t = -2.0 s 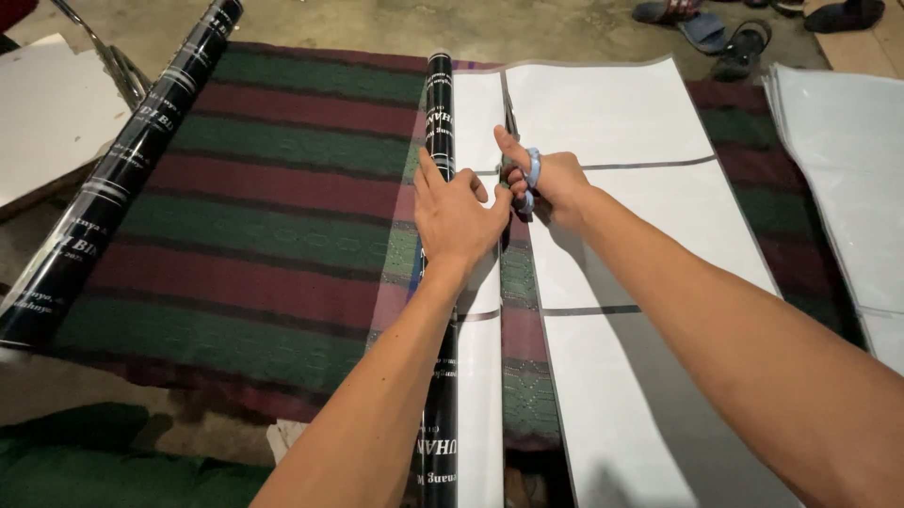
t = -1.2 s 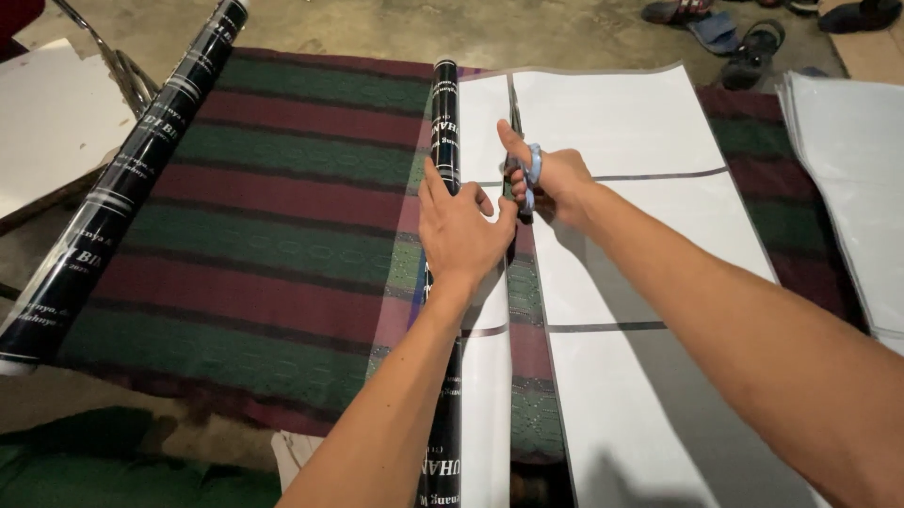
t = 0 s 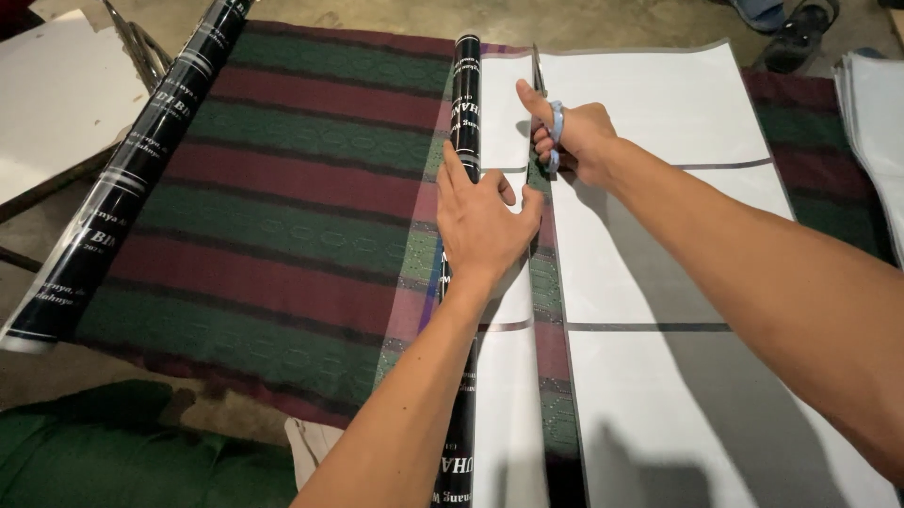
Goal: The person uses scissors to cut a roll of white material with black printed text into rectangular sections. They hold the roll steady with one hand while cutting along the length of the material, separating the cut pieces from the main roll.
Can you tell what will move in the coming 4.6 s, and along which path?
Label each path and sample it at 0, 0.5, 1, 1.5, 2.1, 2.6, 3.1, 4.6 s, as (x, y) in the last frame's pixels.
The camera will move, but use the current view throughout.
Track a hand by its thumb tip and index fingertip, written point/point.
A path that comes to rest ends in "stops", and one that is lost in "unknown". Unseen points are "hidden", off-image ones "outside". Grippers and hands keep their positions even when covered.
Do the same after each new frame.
scissors with light blue handles: (544, 113) (589, 133) (728, 211) (823, 244) (848, 262) outside outside (598, 289)
slim black printed roll with white backing: (460, 261) (465, 262) (480, 242) (480, 242) (480, 242) (480, 242) (480, 242) (463, 254)
white rectangular three-panel sheet: (667, 247) (667, 247) (650, 256) (667, 255) (695, 265) (809, 258) outside outside
left hand: (523, 192)/(507, 207) (542, 192)/(507, 201) (556, 210)/(556, 200) (616, 236)/(582, 207) (585, 211)/(565, 162) (703, 190)/(692, 166) outside (483, 311)/(446, 253)
right hand: (511, 81)/(536, 124) (548, 142)/(581, 182) (686, 263)/(728, 256) (777, 292)/(838, 287) (824, 326)/(867, 298) outside outside (563, 345)/(601, 323)

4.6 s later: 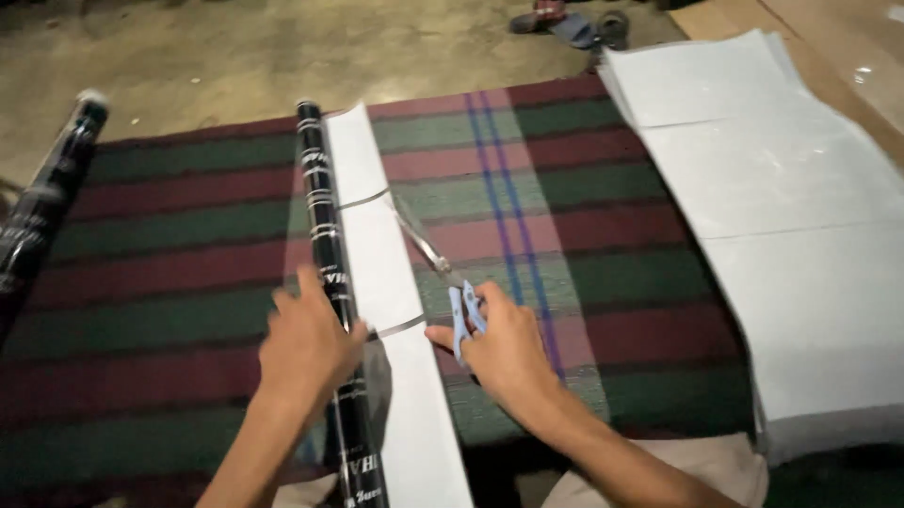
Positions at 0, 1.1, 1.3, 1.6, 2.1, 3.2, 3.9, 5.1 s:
scissors with light blue handles: (452, 279) (504, 172) (510, 171) (515, 171) (533, 185) (437, 282) (435, 330) (407, 320)
slim black printed roll with white backing: (335, 282) (340, 165) (304, 170) (270, 175) (273, 179) (341, 146) (356, 124) (345, 136)
left hand: (364, 327)/(318, 286) (350, 218)/(306, 182) (308, 228)/(272, 204) (277, 250)/(244, 233) (279, 269)/(266, 255) (377, 245)/(346, 212) (391, 209)/(385, 179) (377, 209)/(372, 181)
right hand: (431, 336)/(467, 308) (500, 227)/(519, 201) (504, 223)/(523, 200) (508, 223)/(528, 200) (525, 240)/(548, 218) (402, 310)/(428, 321) (405, 337)/(426, 368) (370, 314)/(415, 356)

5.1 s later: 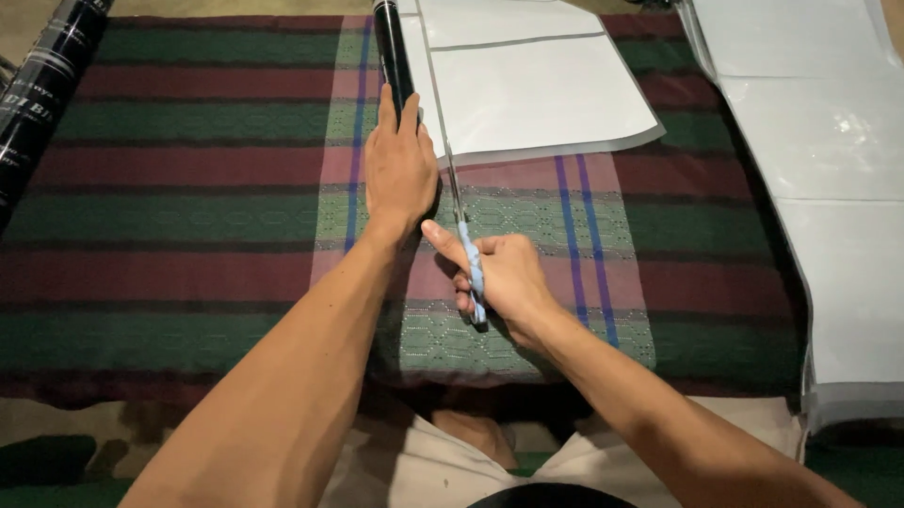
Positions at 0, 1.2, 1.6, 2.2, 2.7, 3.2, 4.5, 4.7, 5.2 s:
scissors with light blue handles: (465, 237) (457, 213) (455, 213) (455, 189) (458, 190) (457, 185) (448, 170) stops
right hand: (423, 228)/(471, 277) (418, 198)/(455, 248) (415, 208)/(455, 255) (415, 179)/(456, 225) (420, 183)/(442, 226) (418, 174)/(438, 216) (411, 165)/(448, 205) stops

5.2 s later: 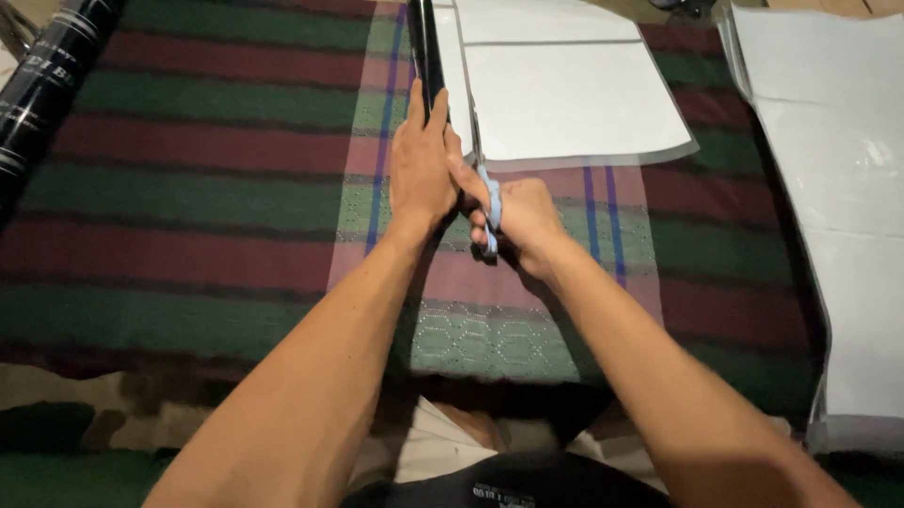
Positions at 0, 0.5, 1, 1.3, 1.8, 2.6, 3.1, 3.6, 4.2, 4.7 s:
scissors with light blue handles: (482, 172) (486, 161) (484, 159) (482, 155) (480, 149) (505, 171) (498, 191) (494, 199) (489, 193) (486, 189)
slim black printed roll with white backing: (425, 40) (426, 38) (423, 37) (423, 36) (421, 37) (419, 46) (418, 55) (413, 64) stops
left hand: (446, 131)/(442, 91) (444, 145)/(443, 93) (444, 145)/(443, 93) (448, 158)/(443, 100) (451, 151)/(442, 100) (449, 170)/(440, 120) (449, 197)/(434, 152) (450, 142)/(444, 125) (437, 136)/(442, 115) (436, 136)/(441, 116)
right hand: (448, 164)/(476, 204) (447, 142)/(462, 183) (448, 149)/(466, 183) (451, 148)/(471, 180) (448, 144)/(467, 175) (471, 134)/(488, 200) (461, 175)/(480, 232) (461, 188)/(477, 239) (459, 181)/(472, 234) (451, 185)/(488, 234)

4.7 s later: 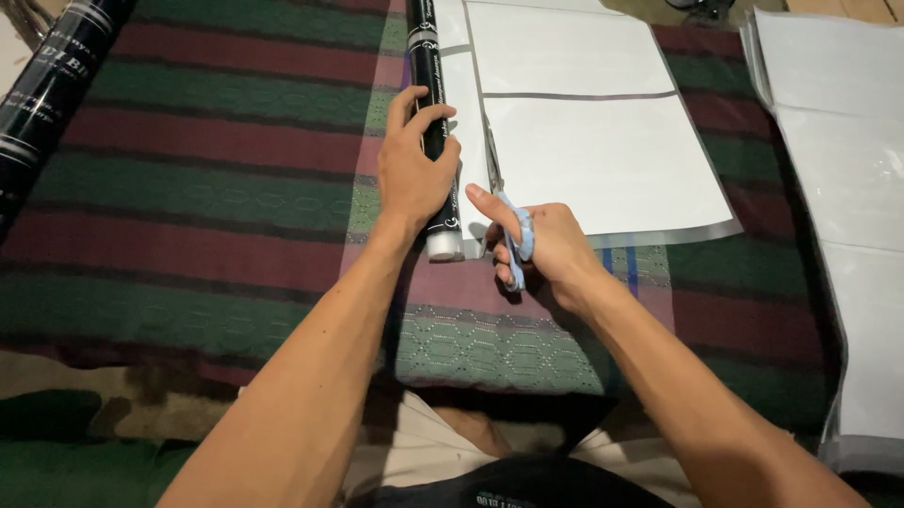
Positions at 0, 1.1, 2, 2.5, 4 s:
scissors with light blue handles: (501, 198) (546, 196) (503, 205) (503, 206) (498, 171)
left hand: (451, 139)/(456, 119) (505, 176)/(458, 122) (486, 165)/(455, 122) (488, 169)/(456, 123) (479, 158)/(457, 120)
right hand: (465, 192)/(502, 243) (567, 152)/(539, 229) (471, 189)/(514, 241) (468, 197)/(504, 251) (462, 147)/(499, 200)

